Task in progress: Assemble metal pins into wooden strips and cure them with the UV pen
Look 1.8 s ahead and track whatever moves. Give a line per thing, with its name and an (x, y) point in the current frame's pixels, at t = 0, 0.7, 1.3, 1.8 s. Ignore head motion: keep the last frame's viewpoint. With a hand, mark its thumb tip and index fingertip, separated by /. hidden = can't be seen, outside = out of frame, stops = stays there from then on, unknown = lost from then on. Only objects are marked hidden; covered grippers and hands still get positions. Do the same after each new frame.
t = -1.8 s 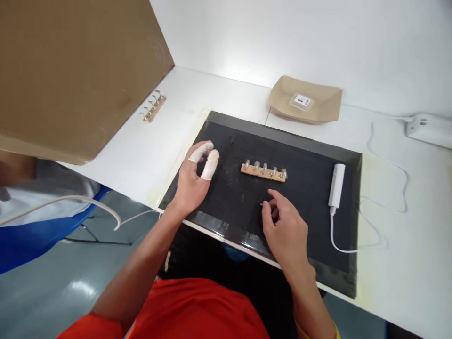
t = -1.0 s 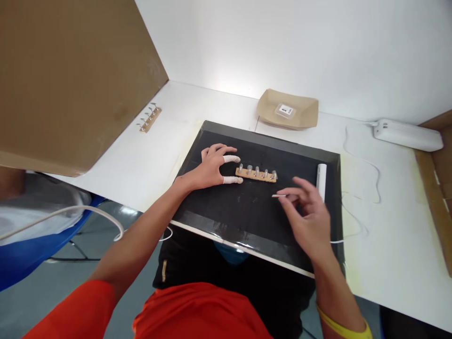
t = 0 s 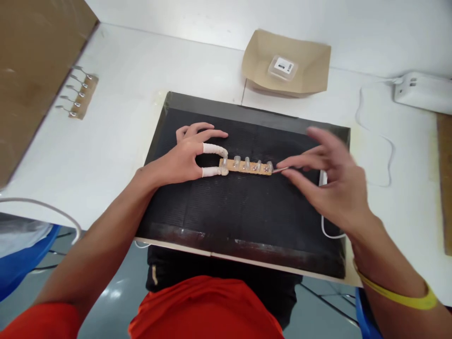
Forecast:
small metal pin: (280, 169) (276, 166) (253, 213) (253, 213)
left hand: (225, 172)/(227, 161) (225, 185)/(230, 153) (198, 135)/(207, 118) (150, 252)/(188, 193)
right hand: (290, 166)/(309, 122) (277, 167)/(301, 128) (262, 218)/(263, 201) outside/(390, 337)

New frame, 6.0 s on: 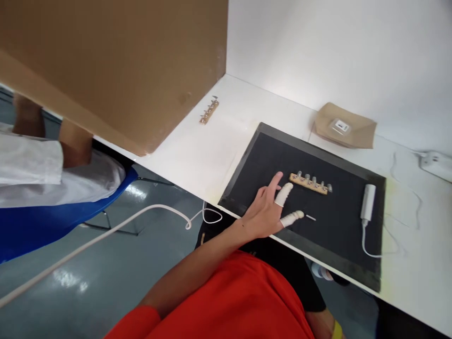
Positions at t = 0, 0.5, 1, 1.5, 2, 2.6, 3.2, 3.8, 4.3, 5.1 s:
crumpled white tissue: hidden (318, 321) outside (344, 258) (337, 235) (330, 214) (314, 180) (344, 196) (308, 210) (306, 211)
left hand: (301, 214)/(292, 182) (292, 208)/(292, 181) (301, 212)/(304, 188) (354, 204)/(342, 228) (332, 168)/(344, 184) (294, 171)/(328, 165) (318, 173)/(321, 142) (276, 165)/(320, 157) (296, 156)/(330, 175) (290, 156)/(306, 166)

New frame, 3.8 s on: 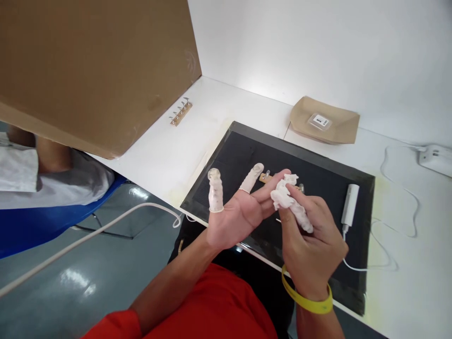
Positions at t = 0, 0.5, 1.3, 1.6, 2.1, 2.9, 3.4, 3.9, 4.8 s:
crumpled white tissue: (290, 200) (255, 216) (252, 216) (252, 224) (253, 224) (265, 216) (264, 226) (327, 234) (303, 222)
left hand: (211, 165)/(270, 156) (242, 156)/(279, 176) (228, 155)/(256, 166) (225, 157)/(247, 167) (223, 156)/(245, 164) (236, 158)/(255, 169) (242, 166)/(259, 169) (285, 219)/(282, 204) (288, 218)/(289, 218)
right hand: (281, 204)/(284, 186) (257, 222)/(260, 235) (255, 221)/(248, 221) (252, 227)/(255, 240) (254, 233)/(253, 222) (260, 227)/(269, 213) (260, 224)/(262, 220) (329, 231)/(335, 226) (310, 222)/(307, 224)

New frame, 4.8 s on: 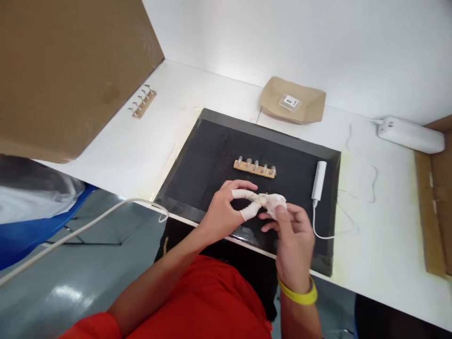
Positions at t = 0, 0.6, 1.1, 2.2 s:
left hand: (259, 203)/(260, 202) (270, 208)/(265, 191) (274, 213)/(267, 188) (262, 202)/(265, 181)
right hand: (278, 203)/(277, 206) (270, 212)/(268, 196) (269, 212)/(262, 203) (275, 198)/(270, 206)

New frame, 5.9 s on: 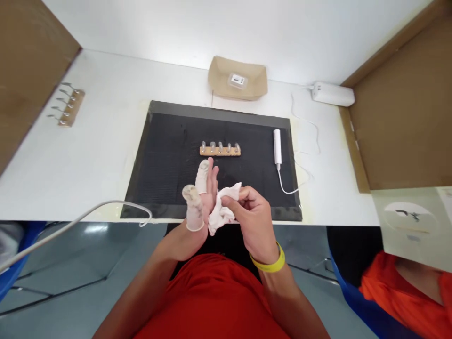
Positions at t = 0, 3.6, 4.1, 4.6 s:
left hand: (183, 180)/(212, 157) (206, 144)/(241, 138) (208, 143)/(242, 139) (200, 144)/(239, 136)

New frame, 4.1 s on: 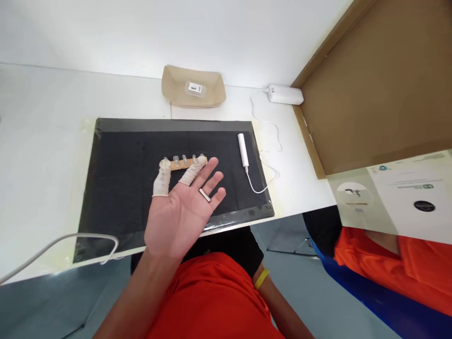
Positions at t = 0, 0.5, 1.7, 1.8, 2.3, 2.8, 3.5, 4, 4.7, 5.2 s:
small metal pin: (205, 195) (202, 197) (199, 170) (196, 173) (219, 145) (218, 151) (210, 159) (211, 163) (216, 157) (219, 152)
left hand: (163, 164)/(201, 153) (154, 166)/(195, 151) (169, 181)/(162, 163) (173, 182)/(166, 163) (167, 174)/(168, 165) (166, 171)/(170, 160) (166, 170)/(168, 160) (167, 171)/(168, 161) (168, 172)/(167, 156) (171, 178)/(160, 151)

